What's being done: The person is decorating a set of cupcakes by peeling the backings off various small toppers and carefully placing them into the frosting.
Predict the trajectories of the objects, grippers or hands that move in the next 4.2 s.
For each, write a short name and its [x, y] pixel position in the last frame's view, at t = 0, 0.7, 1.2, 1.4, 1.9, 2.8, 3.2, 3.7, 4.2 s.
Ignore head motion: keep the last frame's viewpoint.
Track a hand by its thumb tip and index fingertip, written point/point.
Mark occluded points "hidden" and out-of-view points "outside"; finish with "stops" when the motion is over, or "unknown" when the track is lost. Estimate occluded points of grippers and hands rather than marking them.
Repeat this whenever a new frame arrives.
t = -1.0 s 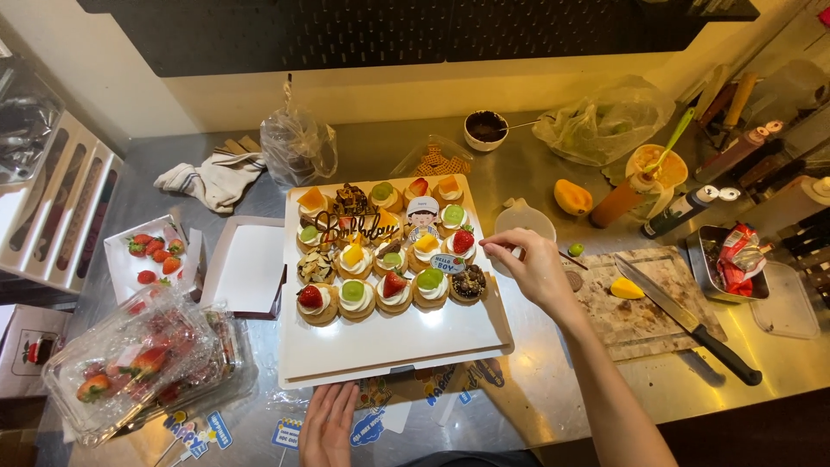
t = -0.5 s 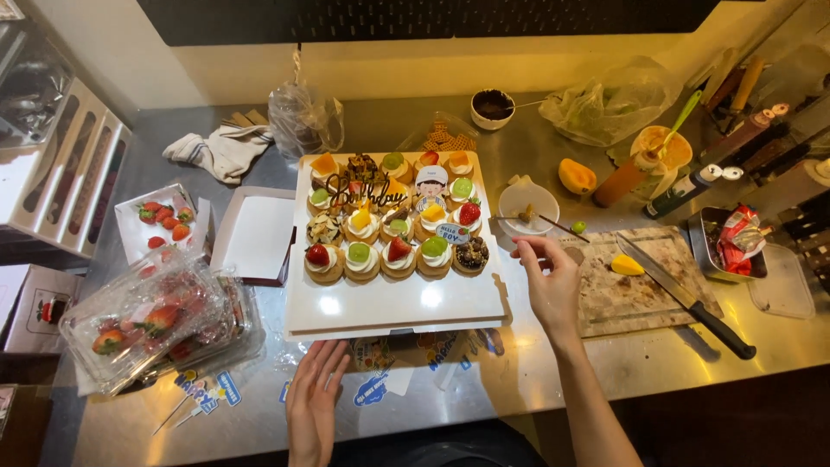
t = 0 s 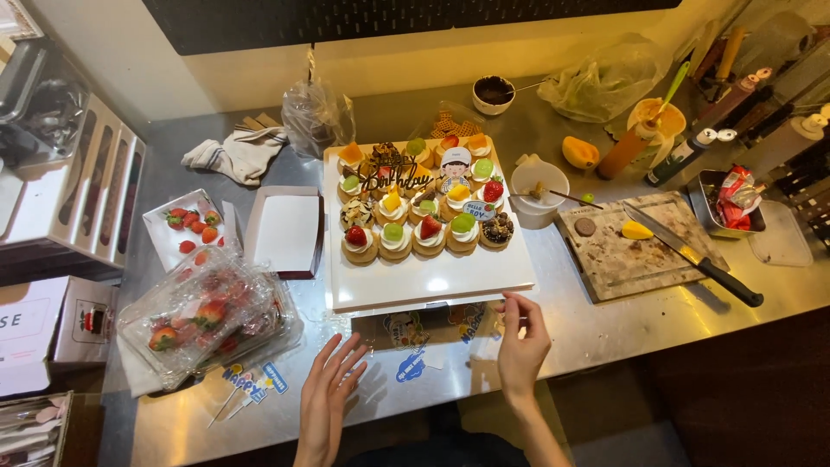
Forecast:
blue rectangular sign topper: [338, 373] [338, 373] [358, 383] [383, 359] [372, 252] [352, 321] [348, 367] [343, 363] [343, 363]
blue HAPPY lettering topper: [244, 383] [244, 383] [244, 383] [244, 383] [244, 383] [244, 383] [298, 268] [337, 182] [332, 324]
left hand: [332, 355]/[342, 336] [331, 402]/[322, 393] [363, 385]/[346, 384] [389, 367]/[371, 358] [353, 260]/[347, 248] [234, 405]/[230, 402] [294, 294]/[294, 284] [341, 204]/[338, 194] [345, 327]/[345, 319]
right hand: [511, 303]/[502, 295] [391, 379]/[392, 370] [371, 371]/[369, 364] [402, 351]/[399, 349] [393, 248]/[387, 240] [375, 314]/[371, 308] [367, 357]/[366, 345] [348, 178]/[346, 155] [349, 316]/[351, 304]

